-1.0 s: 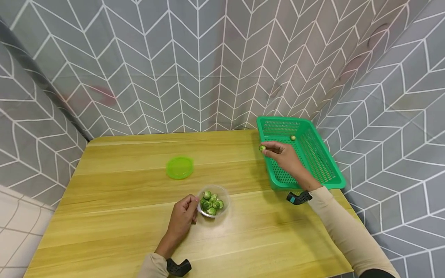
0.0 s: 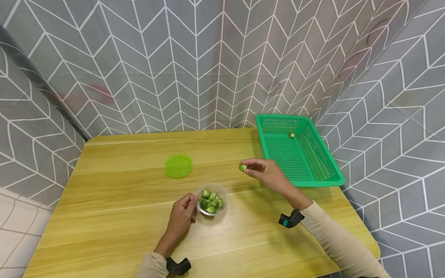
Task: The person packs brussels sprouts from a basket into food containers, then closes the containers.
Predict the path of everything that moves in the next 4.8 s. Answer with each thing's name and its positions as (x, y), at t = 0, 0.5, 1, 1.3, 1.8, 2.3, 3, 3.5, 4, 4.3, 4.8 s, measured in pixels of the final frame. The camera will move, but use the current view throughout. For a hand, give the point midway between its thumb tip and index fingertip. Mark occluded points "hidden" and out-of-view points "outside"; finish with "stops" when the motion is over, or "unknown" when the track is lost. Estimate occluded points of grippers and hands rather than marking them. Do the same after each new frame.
green brussels sprout: (243, 167) (232, 179) (222, 188) (217, 195) (212, 196) stops
right hand: (242, 168) (231, 180) (220, 190) (215, 197) (208, 199) (208, 200) (221, 189) (244, 169) (263, 154) (273, 148) (284, 140)

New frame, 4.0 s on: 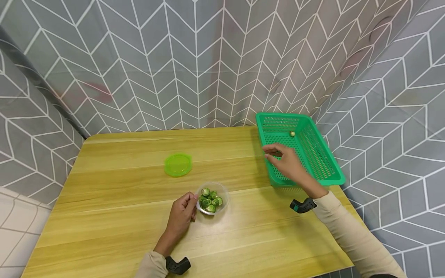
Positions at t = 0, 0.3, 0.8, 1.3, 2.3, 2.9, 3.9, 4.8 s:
small pale brussels sprout: (293, 134) (293, 134) hidden hidden (292, 134) (288, 135) (288, 133) (284, 133)
right hand: (264, 153) (273, 147) (284, 138) (290, 131) (292, 133) (290, 135) (289, 131) (284, 133)

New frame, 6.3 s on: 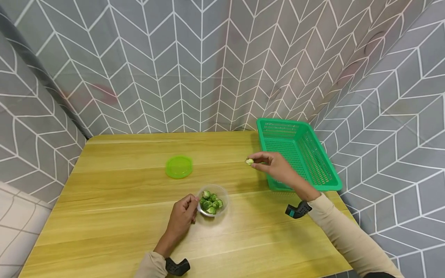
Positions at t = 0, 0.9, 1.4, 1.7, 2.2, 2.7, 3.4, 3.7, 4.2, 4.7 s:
small pale brussels sprout: (250, 161) (227, 191) (218, 203) (217, 206) stops
left hand: (195, 206) (196, 206) (196, 206) (196, 206) (196, 206) (196, 205) (172, 182) (161, 167) (163, 165) (167, 162)
right hand: (249, 163) (225, 193) (217, 206) (215, 209) (214, 210) (212, 202) (200, 161) (195, 160) (189, 162) (192, 159)

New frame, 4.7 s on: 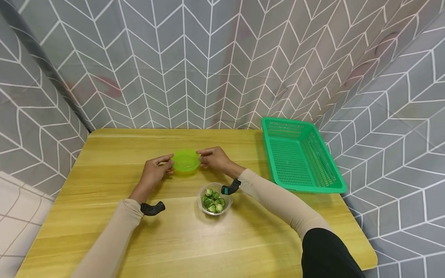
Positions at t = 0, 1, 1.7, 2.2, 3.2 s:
round green plastic lid: (186, 161) (218, 196) (217, 197) stops
left hand: (170, 159) (203, 197) stops
right hand: (195, 157) (228, 190) (224, 193) (225, 194) (222, 197)

